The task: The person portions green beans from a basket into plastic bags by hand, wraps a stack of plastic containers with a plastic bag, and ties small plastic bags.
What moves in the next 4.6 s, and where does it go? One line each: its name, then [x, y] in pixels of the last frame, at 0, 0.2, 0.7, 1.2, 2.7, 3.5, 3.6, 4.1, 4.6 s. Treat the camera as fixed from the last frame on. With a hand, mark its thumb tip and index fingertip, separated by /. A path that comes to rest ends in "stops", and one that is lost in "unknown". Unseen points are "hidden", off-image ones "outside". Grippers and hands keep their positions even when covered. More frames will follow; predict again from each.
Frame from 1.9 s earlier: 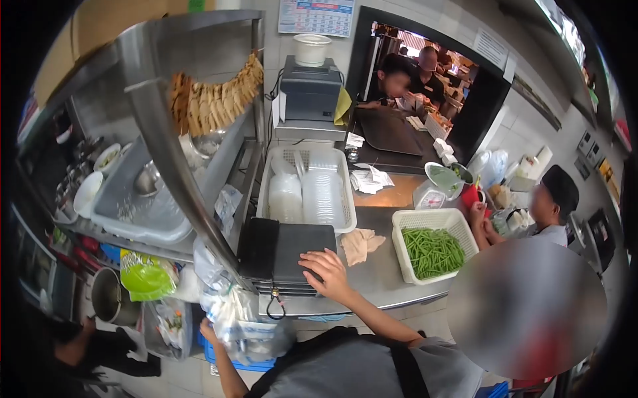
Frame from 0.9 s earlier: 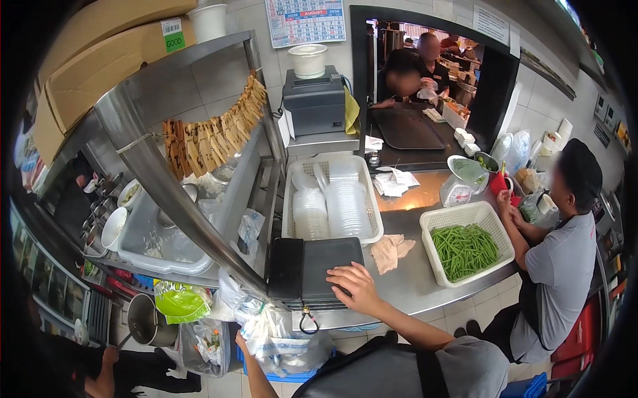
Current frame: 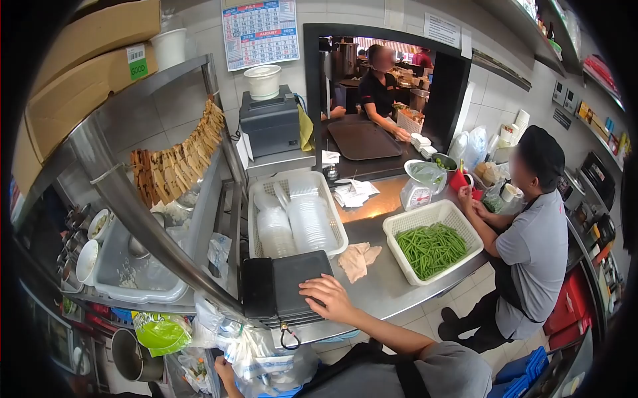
translucent white plastic bag: hidden hidden hidden hidden [360, 148] [378, 154] [382, 157] [382, 157] hidden
left hand: [225, 360]/[226, 358] [224, 357]/[223, 357] [228, 372]/[226, 372] unknown

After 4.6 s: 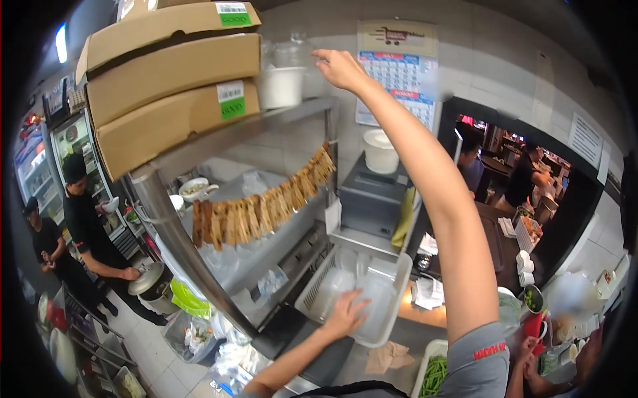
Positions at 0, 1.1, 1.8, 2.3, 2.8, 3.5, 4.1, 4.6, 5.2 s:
stack of round clear plastic lids: hidden hidden [317, 86] [359, 75] [416, 359] [380, 395] [375, 392] [381, 394] [399, 392]
clear plastic wrapper bag: hidden [283, 39] [318, 82] [362, 71] [419, 349] [379, 391] [375, 391] [381, 393] [393, 393]
left hand: [367, 313]/[369, 298] [366, 314]/[365, 298] [365, 315]/[365, 300] [366, 317]/[367, 301] [368, 345]/[368, 312] [380, 393]/[380, 388] outside outside outside
right hand: [319, 64]/[314, 53] [275, 31]/[281, 27] [317, 73]/[320, 71] [380, 39]/[382, 36] [420, 304]/[416, 302] [385, 390]/[385, 381] [382, 397]/[379, 394] outside [436, 388]/[449, 378]

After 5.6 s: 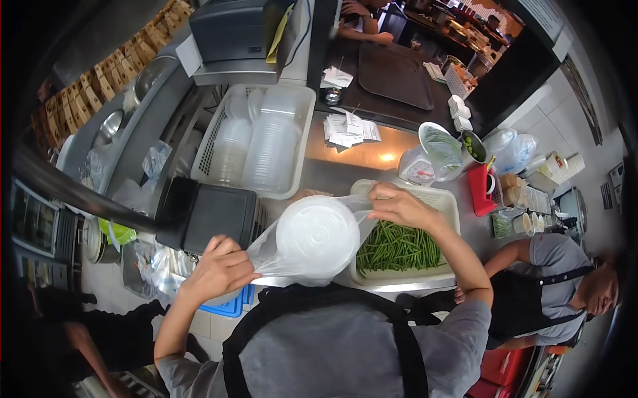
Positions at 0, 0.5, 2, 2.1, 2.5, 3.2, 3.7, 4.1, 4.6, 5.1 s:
stack of round clear plastic lids: [317, 236] [308, 246] [303, 254] [307, 258] [345, 234] [352, 144] [324, 160] [320, 199] hidden hidden
clear plastic wrapper bag: [307, 242] [309, 243] [302, 226] [307, 227] [249, 237] [308, 268] [277, 293] [270, 319] [268, 358] [262, 364]
left hand: [260, 278]/[246, 273] [295, 251]/[283, 234] [299, 278]/[283, 239] [288, 258]/[278, 238] [207, 233]/[204, 226] [292, 289]/[288, 280] [282, 312]/[277, 308] [274, 330]/[264, 323] [251, 377]/[254, 369] [267, 383]/[257, 377]
right hand: [370, 222]/[380, 213] [323, 217]/[323, 209] [326, 255]/[319, 225] [331, 258]/[329, 240] [357, 246]/[347, 219] [363, 160]/[381, 132] [337, 172]/[330, 147] [294, 239]/[290, 225] [265, 332]/[270, 330] [250, 345]/[233, 342]

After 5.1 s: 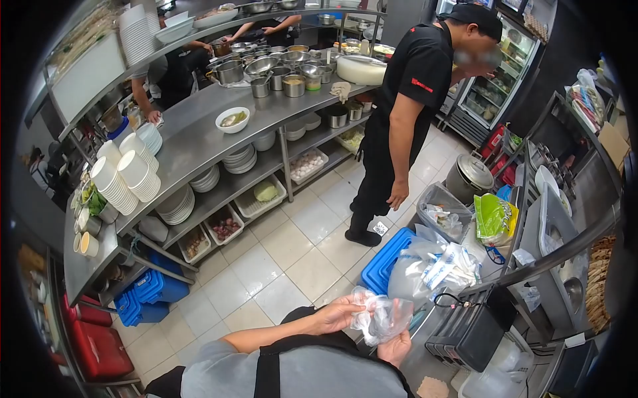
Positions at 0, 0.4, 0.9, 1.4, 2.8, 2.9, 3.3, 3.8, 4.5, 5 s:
clear plastic wrapper bag: [382, 317] [375, 332] [372, 337] [393, 327] [379, 339] [378, 340] [379, 321] stops
left hand: [364, 307]/[371, 301] [359, 331]/[375, 329] [376, 334]/[383, 323] [376, 341]/[391, 331] [374, 349]/[391, 328] [376, 352]/[390, 332] [379, 331]/[383, 315] [380, 332]/[387, 311] [375, 330]/[382, 318] [375, 332]/[383, 321]
right hand: [407, 324]/[411, 307] [372, 333]/[383, 310] [376, 334]/[374, 313] [396, 331]/[392, 322] [383, 328]/[391, 321] [381, 327]/[387, 319] [387, 325]/[380, 319] [379, 328]/[384, 321] [389, 325]/[386, 321] [386, 325]/[376, 319]

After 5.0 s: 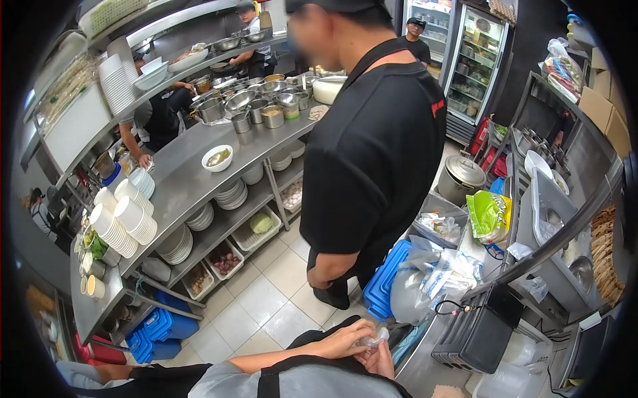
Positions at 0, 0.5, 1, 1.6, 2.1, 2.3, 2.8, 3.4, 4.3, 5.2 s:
clear plastic wrapper bag: [375, 339] [383, 345] [404, 350] [400, 357] stops
left hand: [369, 349]/[376, 338] [370, 362]/[378, 356] [372, 381]/[391, 378] outside outside outside outside outside outside [286, 390]/outside
right hand: [382, 341]/[371, 337] [393, 343]/[385, 329] [406, 348]/[412, 333] [411, 340]/[405, 339] stops

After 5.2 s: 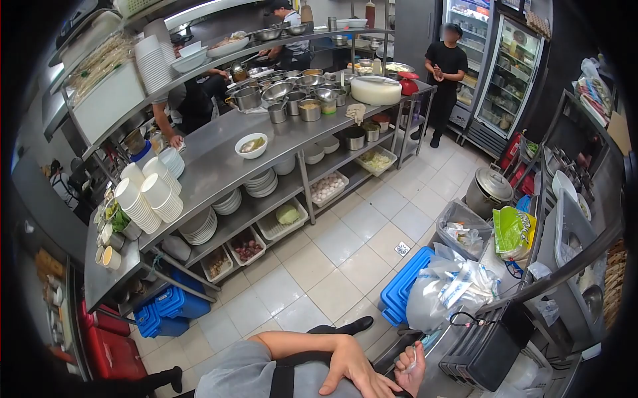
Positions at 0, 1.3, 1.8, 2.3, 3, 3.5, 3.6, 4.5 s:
left hand: [302, 381]/outside [308, 395]/outside [305, 390]/outside [307, 391]/outside [310, 395]/outside [501, 234]/[503, 209] [506, 206]/[506, 187] [512, 188]/[510, 169]

